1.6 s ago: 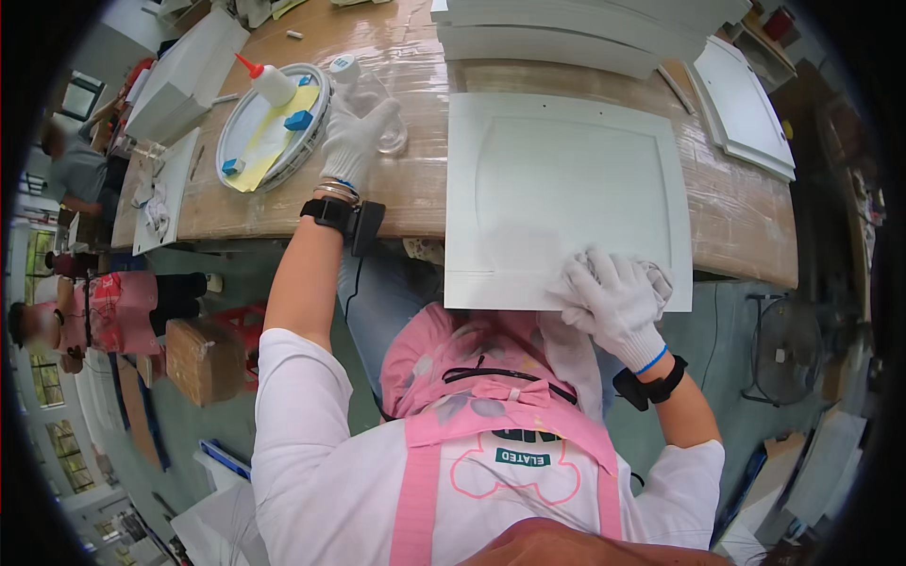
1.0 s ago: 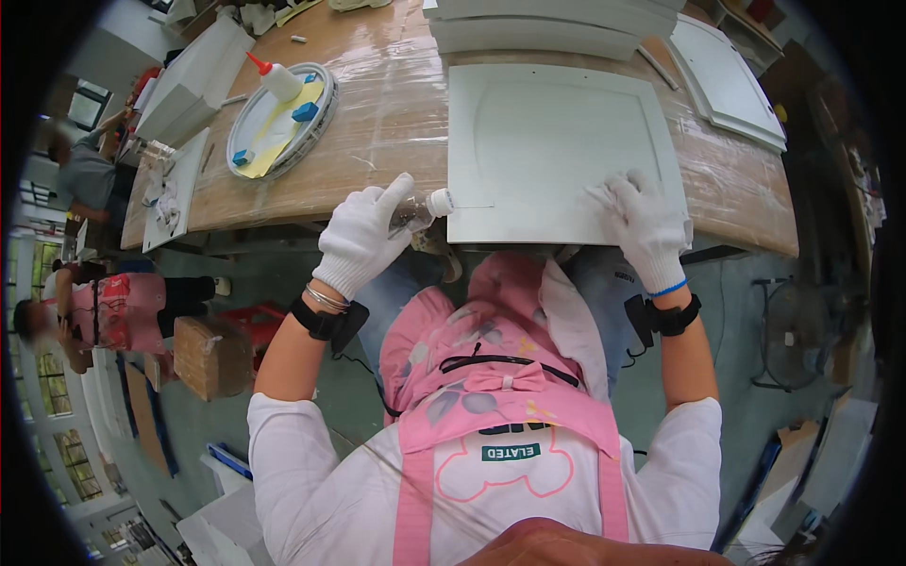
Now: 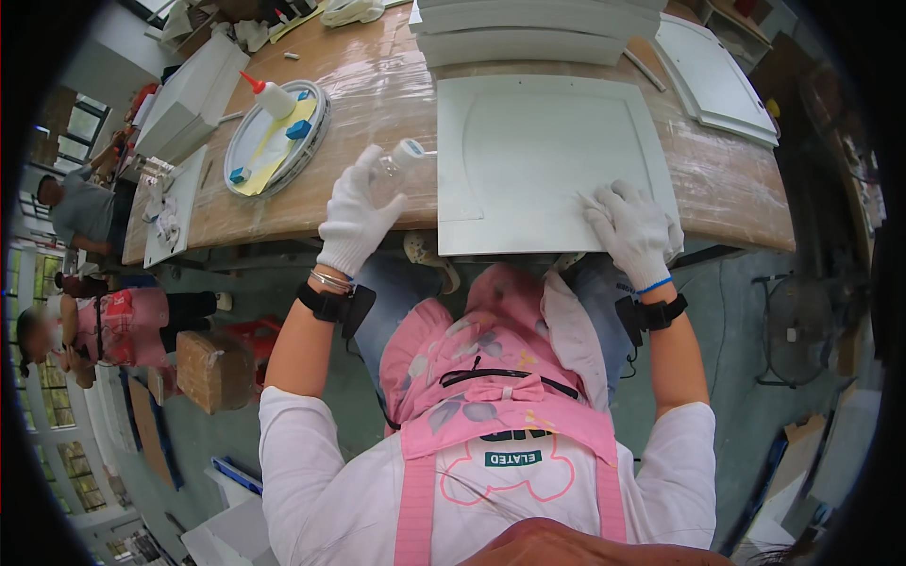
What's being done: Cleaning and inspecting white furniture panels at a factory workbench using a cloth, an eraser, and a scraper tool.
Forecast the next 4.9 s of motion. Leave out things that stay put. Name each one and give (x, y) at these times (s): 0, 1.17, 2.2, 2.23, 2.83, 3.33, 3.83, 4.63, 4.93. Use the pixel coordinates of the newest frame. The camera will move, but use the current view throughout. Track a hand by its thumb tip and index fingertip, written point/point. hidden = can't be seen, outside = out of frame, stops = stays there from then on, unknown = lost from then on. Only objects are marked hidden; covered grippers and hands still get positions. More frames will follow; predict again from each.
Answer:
white cleaning cloth: (630, 219) (529, 211) (549, 231) (550, 230) (519, 215) (518, 212) (584, 249) (731, 238) (683, 236)
clear plastic bottle with white cap: (386, 170) (347, 132) stops
left hand: (398, 196)/(374, 150) (456, 242)/(463, 254) (450, 242)/(461, 250) (450, 242)/(461, 250) (420, 228)/(470, 243) (442, 233)/(473, 248) (450, 227)/(463, 239) (446, 219)/(460, 222) (446, 219)/(460, 223)
right hand: (593, 212)/(601, 196) (485, 228)/(486, 223) (502, 263)/(496, 254) (499, 265)/(493, 255) (465, 248)/(463, 240) (464, 235)/(463, 227) (540, 249)/(543, 237) (720, 227)/(723, 218) (660, 224)/(661, 217)

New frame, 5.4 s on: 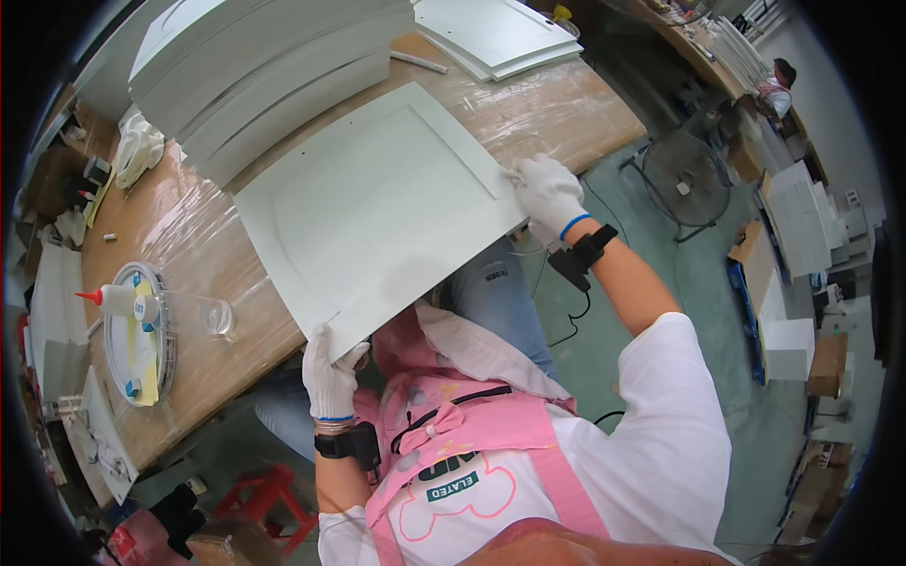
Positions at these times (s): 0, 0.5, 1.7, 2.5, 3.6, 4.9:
white cleaning cloth: (538, 205) (547, 258) (567, 284) (564, 284) (545, 215) (487, 222)
clear plastic bottle with white cap: (187, 313) (187, 313) (449, 229) (447, 231) (186, 312) (185, 320)
left hand: (314, 328)/(329, 320) (190, 324)/(150, 336) (450, 232)/(449, 193) (444, 237)/(444, 195) (228, 323)/(206, 321) (288, 305)/(279, 283)
right hand: (520, 189)/(519, 181) (536, 215)/(525, 220) (570, 253)/(561, 257) (569, 250)/(559, 251) (524, 181)/(524, 167) (475, 235)/(477, 227)

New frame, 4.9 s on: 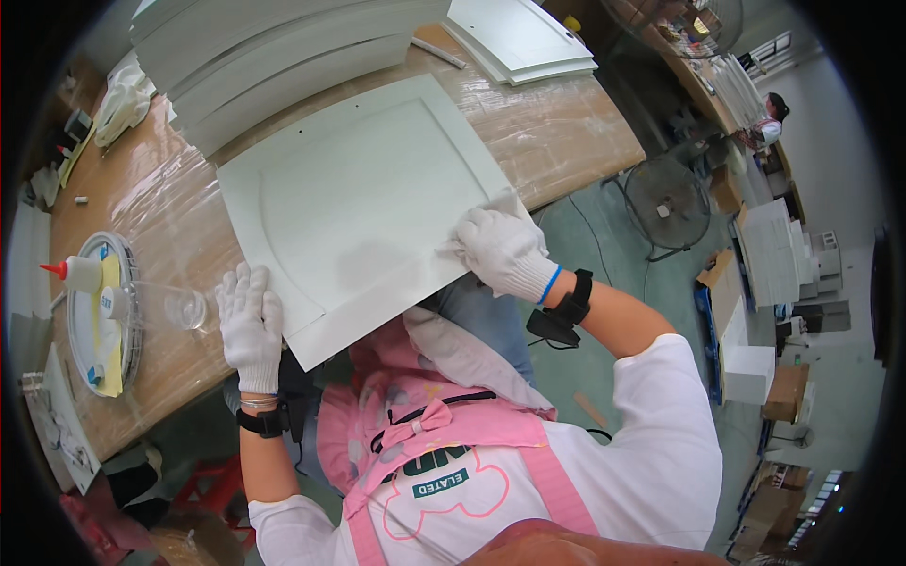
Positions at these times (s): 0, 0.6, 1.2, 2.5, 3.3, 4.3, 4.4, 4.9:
white cabinet door panel: (368, 212) (368, 212) (368, 212) (371, 219) (369, 239) (375, 244) (376, 243) (361, 245)
white cleaning cloth: (488, 226) (460, 218) (339, 310) (335, 318) (398, 272) (494, 137) (486, 137) (367, 189)
left hand: (268, 295)/(260, 269) (274, 294)/(264, 269) (279, 288)/(268, 262) (314, 359)/(322, 351) (315, 379)/(321, 366) (313, 376)/(323, 367) (313, 373)/(324, 365) (285, 372)/(295, 371)
right hand: (475, 239)/(476, 230) (441, 244)/(435, 233) (348, 329)/(333, 319) (330, 364)/(297, 350) (419, 269)/(389, 254) (476, 101)/(456, 102) (468, 99)/(444, 104) (359, 197)/(349, 187)

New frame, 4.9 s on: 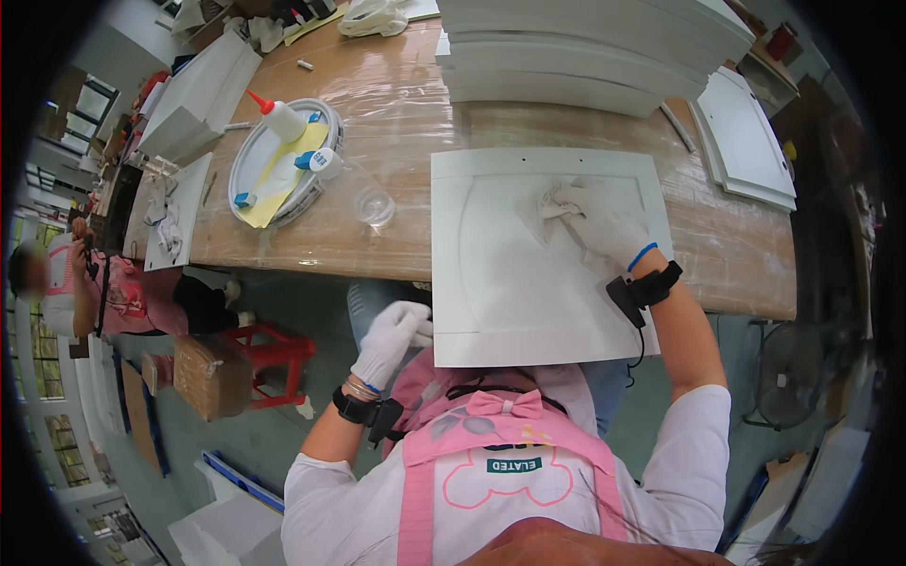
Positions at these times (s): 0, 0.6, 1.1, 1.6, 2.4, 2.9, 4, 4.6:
white cleaning cloth: (573, 209) (609, 212) (610, 210) (614, 210) (615, 204) (476, 167) (451, 166) (459, 193)
clear plastic bottle with white cap: (353, 187) (366, 170) (385, 225) (391, 192) (352, 141) (343, 163) stops
left hand: (417, 308)/(425, 312) (391, 193)/(345, 154) (382, 218)/(394, 184) (391, 176)/(391, 160) (387, 148)/(339, 122) (462, 313)/(452, 302) (483, 317)/(497, 302) (473, 320)/(484, 306)
right hand: (564, 212)/(559, 199) (587, 224)/(592, 188) (592, 214)/(594, 186) (592, 215)/(594, 187) (589, 198)/(586, 187) (460, 163)/(467, 154) (439, 173)/(436, 170) (443, 193)/(447, 189)

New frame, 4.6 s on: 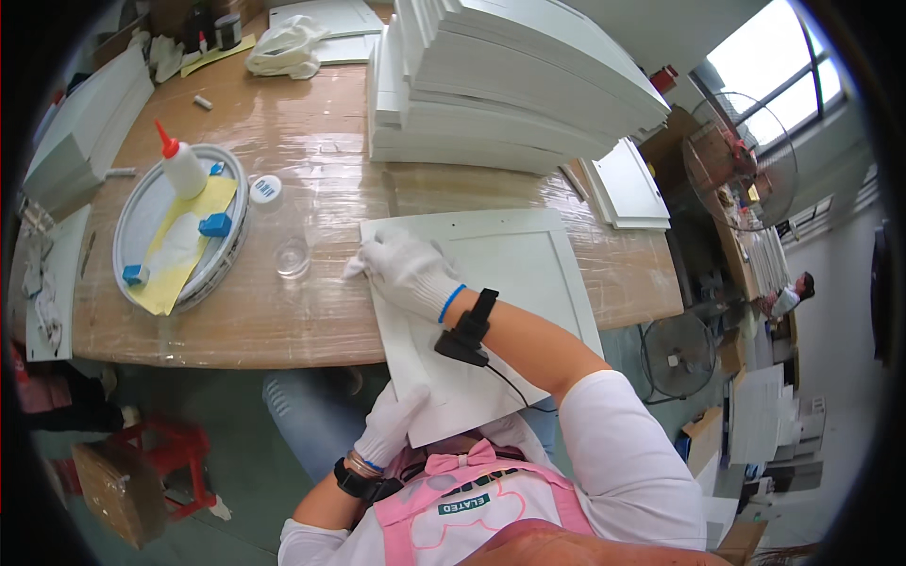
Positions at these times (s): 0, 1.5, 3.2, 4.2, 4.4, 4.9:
white cabinet door panel: (484, 314) (478, 317) (474, 310) (471, 315) (473, 308) (485, 287)
white cleaning cloth: (389, 260) (538, 227) (564, 234) (580, 378) (639, 377) (558, 422)
left hand: (425, 389)/(425, 372) (400, 389)/(396, 371) (402, 394)/(395, 377) (386, 380)/(386, 364) (386, 368)/(394, 357) (408, 397)/(413, 388)
right hand: (373, 262)/(375, 257) (520, 226)/(517, 219) (560, 224)/(556, 217) (580, 379)/(569, 366) (630, 348)/(623, 338) (536, 418)/(535, 417)

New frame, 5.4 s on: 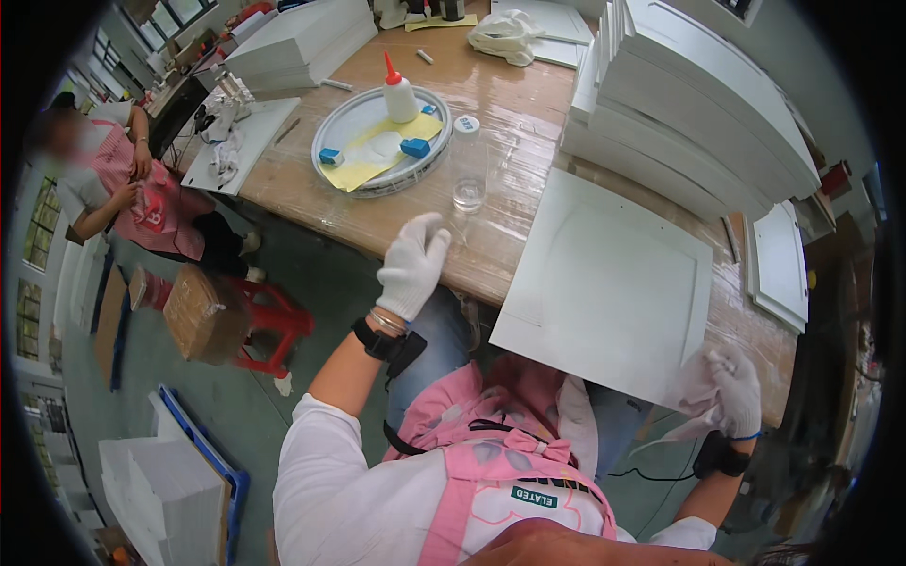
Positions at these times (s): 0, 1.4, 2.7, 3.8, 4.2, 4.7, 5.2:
white cleaning cloth: (704, 393) (737, 324) stops
larger blue scraper block: (415, 147) (358, 142) (347, 141) (514, 378) (571, 355) (586, 325) (553, 324)
left hand: (442, 234)/(435, 221) (358, 143)/(353, 128) (347, 143)/(336, 123) (506, 354)/(528, 373) (496, 355)/(511, 372) (476, 335)/(489, 343) (494, 334)/(505, 345)
right hand: (709, 370)/(704, 358) (733, 366)/(740, 360) (732, 361)/(738, 356) (522, 393)/(516, 357) (574, 370)/(571, 343) (586, 338)/(595, 308) (553, 341)/(557, 308)

